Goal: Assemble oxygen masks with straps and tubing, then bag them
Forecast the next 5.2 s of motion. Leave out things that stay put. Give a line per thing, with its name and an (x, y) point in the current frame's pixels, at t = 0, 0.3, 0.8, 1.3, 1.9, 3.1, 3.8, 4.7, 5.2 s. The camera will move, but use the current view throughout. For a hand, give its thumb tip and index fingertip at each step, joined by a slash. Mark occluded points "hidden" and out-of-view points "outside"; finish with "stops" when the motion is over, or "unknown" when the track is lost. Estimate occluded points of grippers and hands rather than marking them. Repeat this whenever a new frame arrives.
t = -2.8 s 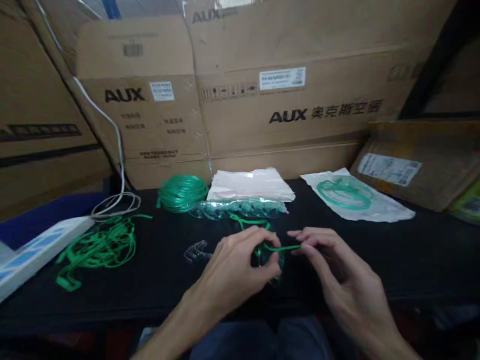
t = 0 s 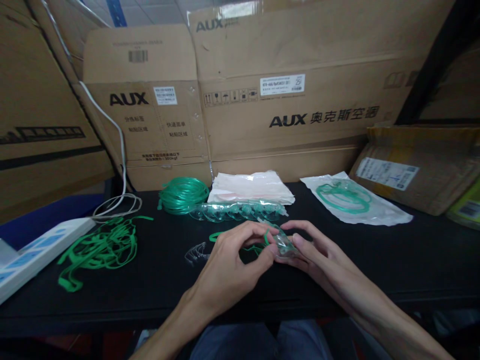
clear oxygen mask with green strap: (281, 245) (279, 227) (288, 223) (289, 226) (309, 222) (306, 224) stops
left hand: (274, 245)/(277, 248) (263, 230)/(272, 251) (269, 239)/(274, 221) (283, 238)/(286, 238) (197, 181)/(194, 183) (178, 177)/(173, 175) (185, 182)/(181, 177) (193, 174)/(194, 170) (196, 201)/(204, 195)
right hand: (293, 236)/(282, 228) (289, 232)/(288, 216) (290, 235)/(291, 214) (281, 232)/(275, 214) (301, 222)/(290, 217) (294, 228)/(288, 227) (293, 228)/(284, 225) stops

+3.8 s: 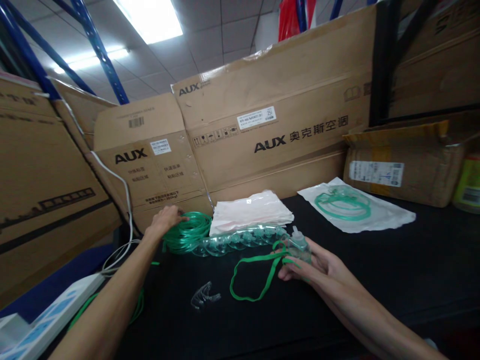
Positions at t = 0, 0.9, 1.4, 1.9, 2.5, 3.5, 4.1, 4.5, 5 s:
clear oxygen mask with green strap: (297, 250) (297, 251) (296, 251) (296, 251) (297, 250) (419, 275) (330, 340) (321, 338) (319, 338)
coil of green tubing: hidden hidden hidden (191, 227) (176, 195) (263, 279) (264, 294) stops
left hand: (187, 218)/(184, 214) (194, 210)/(194, 205) (199, 236)/(206, 228) (201, 230)/(201, 228) (169, 192)/(168, 195) (236, 262)/(241, 269) (205, 282)/(207, 269) (210, 299)/(218, 298) (225, 285)/(240, 282)
right hand: (283, 257)/(280, 252) (285, 259)/(280, 254) (283, 258)/(279, 253) (283, 260)/(280, 255) (284, 259)/(279, 252) (361, 287)/(349, 276) (320, 340)/(287, 334) (311, 333)/(289, 338) (313, 332)/(289, 335)

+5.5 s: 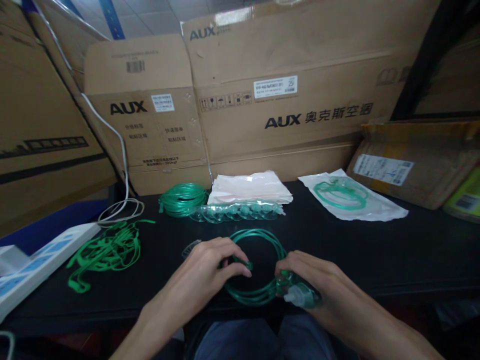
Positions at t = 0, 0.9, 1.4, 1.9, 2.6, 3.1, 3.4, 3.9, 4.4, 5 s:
clear oxygen mask with green strap: (298, 291) (285, 274) (278, 229) (265, 241) (264, 248) stops
coil of green tubing: (255, 266) (250, 255) (253, 256) (251, 260) (251, 262) (253, 263) stops
left hand: (248, 267)/(249, 268) (266, 287)/(272, 257) (263, 289)/(271, 270) (236, 243)/(245, 243) (238, 240)/(246, 239) (238, 240)/(249, 241) (241, 238)/(247, 241) (241, 237)/(245, 241) (239, 238)/(245, 244) (239, 239)/(243, 247)
right hand: (291, 284)/(275, 289) (270, 278)/(270, 279) (259, 244)/(265, 225) (258, 229)/(261, 241) (250, 238)/(257, 252) (250, 239)/(255, 252) (251, 237)/(260, 252) (251, 238)/(259, 253) (252, 237)/(259, 252) (251, 241)/(258, 253)

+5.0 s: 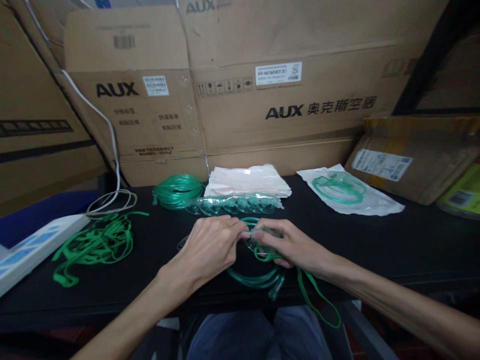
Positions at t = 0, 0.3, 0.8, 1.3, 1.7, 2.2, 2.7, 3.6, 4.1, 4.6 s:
clear oxygen mask with green strap: (264, 241) (262, 238) (261, 231) (268, 251) (260, 218) (267, 205) (267, 207) (283, 205) (295, 208) (311, 207)
coil of green tubing: (253, 255) (251, 254) (246, 253) (245, 251) (253, 248) (268, 242) (265, 241) (279, 271) (259, 257) (281, 262)
left hand: (236, 232)/(241, 240) (239, 227)/(245, 233) (233, 241)/(238, 238) (241, 261)/(247, 259) (242, 241)/(243, 239) (257, 233)/(255, 231) (258, 233)/(258, 231) (283, 232)/(282, 232) (286, 232)/(287, 236) (253, 239)/(254, 210)
right hand: (250, 234)/(256, 246) (249, 228)/(253, 242) (298, 242)/(287, 232) (277, 227)/(268, 223) (281, 234)/(271, 200) (271, 222)/(252, 216) (275, 237)/(278, 216) (280, 243)/(269, 241) (287, 218)/(272, 226) (298, 221)/(283, 228)

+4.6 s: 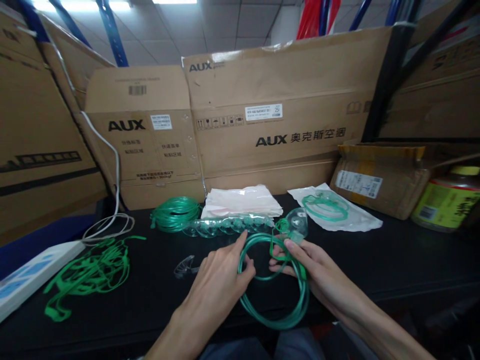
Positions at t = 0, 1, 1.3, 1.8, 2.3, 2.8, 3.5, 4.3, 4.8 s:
clear oxygen mask with green strap: (295, 226) (312, 226) (311, 224) (310, 225) (310, 225) (310, 225) (310, 225) (323, 207) (309, 210)
coil of green tubing: (274, 281) (292, 274) (292, 274) (292, 275) (292, 275) (292, 276) (293, 279) (302, 262) (292, 258)
left hand: (248, 259)/(248, 231) (280, 200)/(269, 196) (274, 202)/(267, 196) (276, 203)/(270, 197) (270, 200)/(265, 197) (268, 203)/(263, 197) (260, 178)/(261, 174) (259, 218)/(259, 220) (263, 221)/(266, 219)
right hand: (285, 240)/(274, 247) (301, 239)/(295, 243) (301, 238)/(293, 240) (301, 238)/(293, 240) (301, 239)/(294, 242) (301, 239)/(294, 244) (302, 240)/(293, 245) (309, 224)/(313, 226) (294, 224)/(300, 222)

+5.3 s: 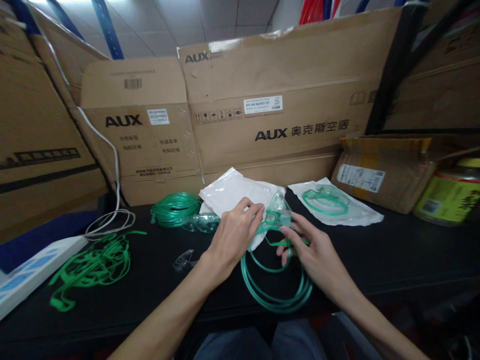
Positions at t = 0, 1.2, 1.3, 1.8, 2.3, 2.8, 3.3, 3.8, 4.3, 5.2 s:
clear oxygen mask with green strap: (278, 213) (279, 227) (292, 230) (318, 251) (316, 242) (311, 218) (303, 210) (300, 207) (300, 219) (307, 213)
coil of green tubing: (276, 268) (299, 295) (319, 299) (342, 311) (334, 310) (321, 295) (317, 285) (312, 273) (306, 277) (326, 255)
white and clear packaging bag: (241, 199) (241, 189) (252, 191) (273, 210) (291, 203) (299, 196) (296, 198) (300, 204) (301, 218) (309, 214)
left hand: (262, 213)/(265, 209) (273, 224)/(284, 216) (285, 227)/(295, 220) (315, 241)/(318, 234) (328, 252)/(330, 251) (341, 259)/(340, 255) (334, 239)/(335, 235) (333, 247)/(335, 242) (331, 246)/(330, 242) (333, 248)/(330, 243)
right hand: (279, 225)/(276, 214) (286, 232)/(283, 226) (300, 240)/(296, 230) (322, 259)/(316, 247) (319, 249)/(314, 247) (321, 258)/(320, 242) (323, 251)/(320, 231) (325, 242)/(320, 230) (329, 255)/(314, 242) (330, 253)/(324, 243)

